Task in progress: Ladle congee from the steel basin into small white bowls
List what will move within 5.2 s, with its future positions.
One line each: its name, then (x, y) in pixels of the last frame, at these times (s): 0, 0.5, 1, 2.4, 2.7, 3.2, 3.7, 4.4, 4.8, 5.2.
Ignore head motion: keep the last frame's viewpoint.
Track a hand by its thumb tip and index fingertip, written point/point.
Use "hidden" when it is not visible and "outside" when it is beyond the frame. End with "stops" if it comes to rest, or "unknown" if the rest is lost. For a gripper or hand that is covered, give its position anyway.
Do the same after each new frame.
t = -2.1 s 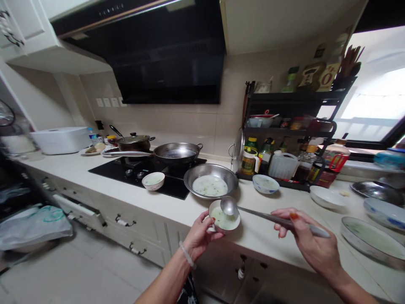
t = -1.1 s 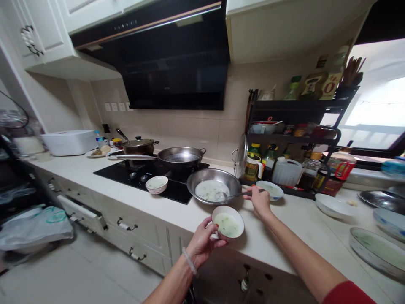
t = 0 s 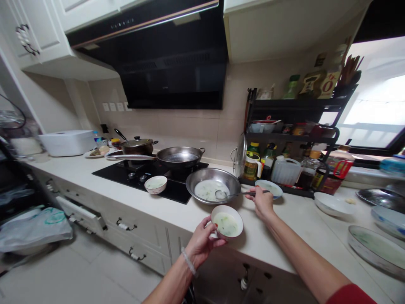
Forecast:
long-handled steel ladle: (242, 193) (243, 193) (257, 198) (239, 192) (240, 192) (242, 191) (243, 192) (252, 192) (265, 210) (264, 234)
right hand: (254, 185)/(253, 189) (256, 184)/(255, 188) (276, 189)/(275, 194) (246, 184)/(243, 190) (252, 183)/(248, 188) (255, 183)/(252, 187) (256, 185)/(254, 188) (268, 185)/(268, 188) (287, 196)/(283, 204) (282, 247)/(272, 242)

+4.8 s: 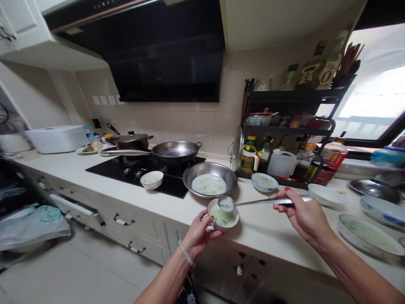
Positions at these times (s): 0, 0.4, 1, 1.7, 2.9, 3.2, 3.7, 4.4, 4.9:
long-handled steel ladle: (261, 202) (259, 225) (242, 185) (234, 187) (242, 185) (250, 188) (259, 216) (233, 187) (229, 189)
right hand: (282, 187)/(278, 195) (277, 237)/(267, 233) (255, 179)/(249, 184) (246, 178)/(245, 183) (256, 178)/(255, 180) (269, 178)/(267, 184) (279, 217)/(268, 216) (242, 178)/(239, 184) (241, 180)/(238, 184)

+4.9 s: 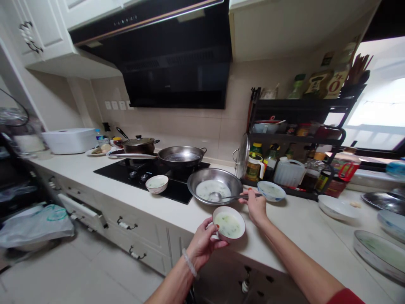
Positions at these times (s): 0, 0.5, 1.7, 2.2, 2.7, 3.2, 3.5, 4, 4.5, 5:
small white bowl of congee: (228, 224) (229, 224) (229, 225) (231, 225) (244, 227) (254, 223) stops
long-handled steel ladle: (235, 197) (238, 197) (247, 193) (273, 210) (286, 226) (296, 236) (299, 234) (310, 230) (294, 223) (246, 198)
left hand: (220, 225)/(217, 218) (220, 225)/(217, 219) (220, 225)/(219, 219) (222, 226)/(220, 219) (236, 226)/(232, 220) (248, 221)/(244, 216) (252, 220)/(249, 219) (196, 186)/(199, 193) (200, 194)/(203, 193) (198, 197)/(199, 193)
right hand: (247, 188)/(244, 192) (252, 188)/(249, 192) (262, 187)/(262, 190) (296, 200)/(294, 206) (311, 220)/(298, 223) (319, 247)/(305, 242) (323, 244)/(308, 238) (348, 236)/(328, 233) (324, 225)/(307, 223) (259, 190)/(253, 196)

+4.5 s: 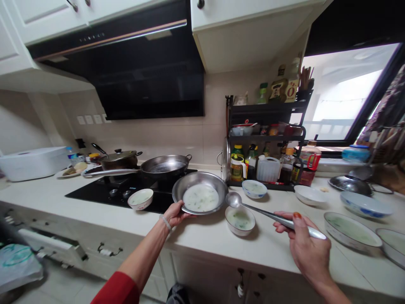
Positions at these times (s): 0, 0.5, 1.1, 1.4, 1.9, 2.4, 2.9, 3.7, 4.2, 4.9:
long-handled steel ladle: (271, 216) (229, 199) (227, 201) (233, 200) (242, 201) (268, 210) (266, 212) (229, 200) (233, 202) (244, 202)
right hand: (293, 213)/(282, 214) (239, 190)/(235, 197) (239, 191)/(235, 196) (245, 192)/(242, 195) (256, 192)/(255, 196) (286, 199)/(281, 205) (286, 210)/(275, 210) (241, 190)/(238, 195) (245, 193)/(243, 195) (258, 193)/(258, 197)

